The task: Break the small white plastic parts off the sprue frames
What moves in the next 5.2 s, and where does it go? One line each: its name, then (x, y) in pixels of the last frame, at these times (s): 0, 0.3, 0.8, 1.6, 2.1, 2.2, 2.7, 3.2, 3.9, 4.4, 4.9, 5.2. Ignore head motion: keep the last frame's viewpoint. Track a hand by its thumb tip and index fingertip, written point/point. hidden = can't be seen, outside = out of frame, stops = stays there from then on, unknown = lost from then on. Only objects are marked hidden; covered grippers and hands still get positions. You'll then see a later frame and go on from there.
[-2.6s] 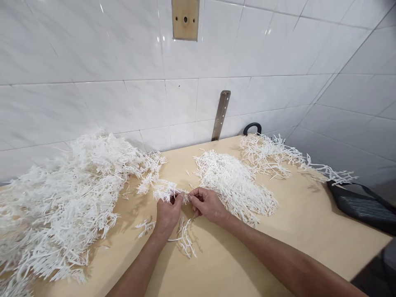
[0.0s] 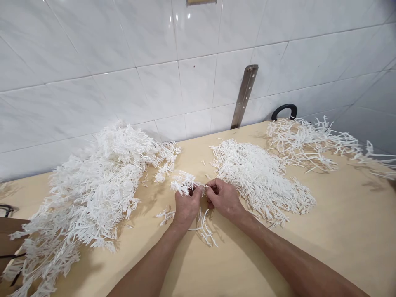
white plastic branched sprue: (191, 186) (187, 184) (187, 184) (190, 188) (191, 186) (191, 186) (190, 186) (190, 186) (181, 184) (187, 185) stops
left hand: (203, 185)/(200, 189) (198, 182)/(194, 190) (198, 181)/(194, 187) (201, 185)/(199, 191) (203, 187)/(201, 190) (202, 186)/(201, 190) (202, 185)/(200, 185) (202, 185)/(199, 187) (194, 180)/(191, 188) (198, 181)/(197, 184) (201, 183)/(199, 189) (199, 182)/(197, 189)
right hand: (207, 190)/(207, 191) (210, 183)/(213, 185) (212, 182)/(210, 182) (206, 187)/(208, 191) (206, 189)/(207, 192) (207, 190)/(207, 192) (207, 189)/(208, 191) (206, 190)/(207, 191) (217, 176)/(217, 181) (205, 186)/(204, 188) stops

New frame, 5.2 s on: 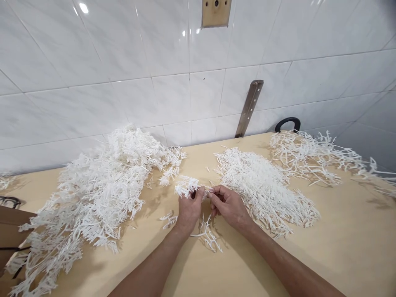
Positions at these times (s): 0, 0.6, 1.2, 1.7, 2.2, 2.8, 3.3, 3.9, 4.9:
left hand: (205, 187)/(202, 193) (209, 191)/(207, 195) (205, 186)/(201, 193) (207, 188)/(205, 191) (214, 193)/(213, 196) (213, 194)/(210, 199) (207, 191)/(207, 196) (206, 199)/(210, 203) (207, 189)/(204, 195)
right hand: (209, 193)/(209, 196) (211, 194)/(209, 195) (228, 182)/(229, 182) (213, 191)/(211, 194) (214, 194)/(216, 201) (211, 199)/(214, 207) (210, 197)/(213, 204) (211, 198)/(213, 204) (227, 184)/(229, 186)

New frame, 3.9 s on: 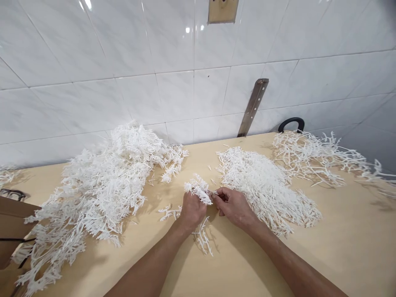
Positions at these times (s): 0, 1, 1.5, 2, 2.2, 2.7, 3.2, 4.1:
left hand: (208, 197)/(211, 201) (209, 187)/(206, 192) (210, 188)/(208, 190) (211, 190)/(209, 194) (213, 191)/(209, 199) (210, 187)/(205, 197) stops
right hand: (212, 196)/(215, 202) (229, 183)/(230, 184) (211, 193)/(212, 200) (212, 198)/(215, 203) (213, 196)/(215, 199) (212, 194)/(212, 195) (210, 194)/(213, 204) (215, 195)/(218, 198)

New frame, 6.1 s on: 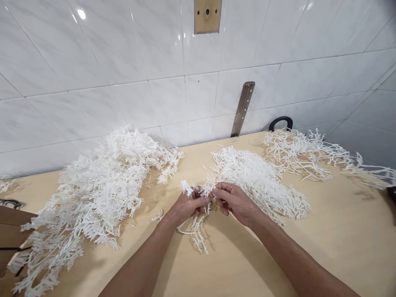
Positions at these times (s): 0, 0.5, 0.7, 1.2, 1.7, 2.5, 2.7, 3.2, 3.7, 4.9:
left hand: (213, 199)/(211, 201) (209, 193)/(210, 196) (209, 193)/(207, 195) (205, 189)/(204, 193) (204, 193)/(207, 190) (209, 197)/(214, 198) (210, 194)/(213, 192) (211, 192)/(207, 183) (209, 195)/(207, 192) (210, 192)/(208, 203)
right hand: (212, 191)/(215, 197) (214, 192)/(217, 194) (212, 193)/(216, 195) (211, 193)/(215, 197) (213, 190)/(214, 192) (215, 189)/(215, 190) (216, 188)/(215, 190) (217, 186)/(216, 192) stops

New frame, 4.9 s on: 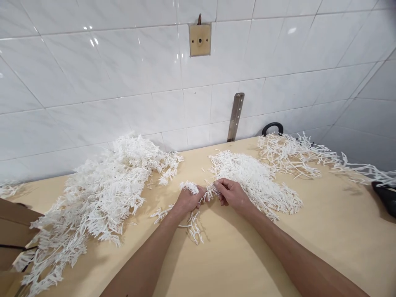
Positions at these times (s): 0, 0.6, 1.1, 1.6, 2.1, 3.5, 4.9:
white plastic branched sprue: (197, 196) (196, 192) (196, 191) (193, 191) (193, 191) (196, 184) (198, 189)
left hand: (208, 188)/(206, 199) (209, 191)/(207, 195) (206, 185)/(204, 191) (202, 184)/(201, 191) (203, 183)/(204, 189) (207, 177)/(206, 187) unknown
right hand: (215, 182)/(216, 191) (214, 181)/(215, 189) (213, 180)/(216, 192) (209, 185)/(209, 191) (209, 185)/(207, 189) (215, 181)/(215, 189) (214, 185)/(213, 188)

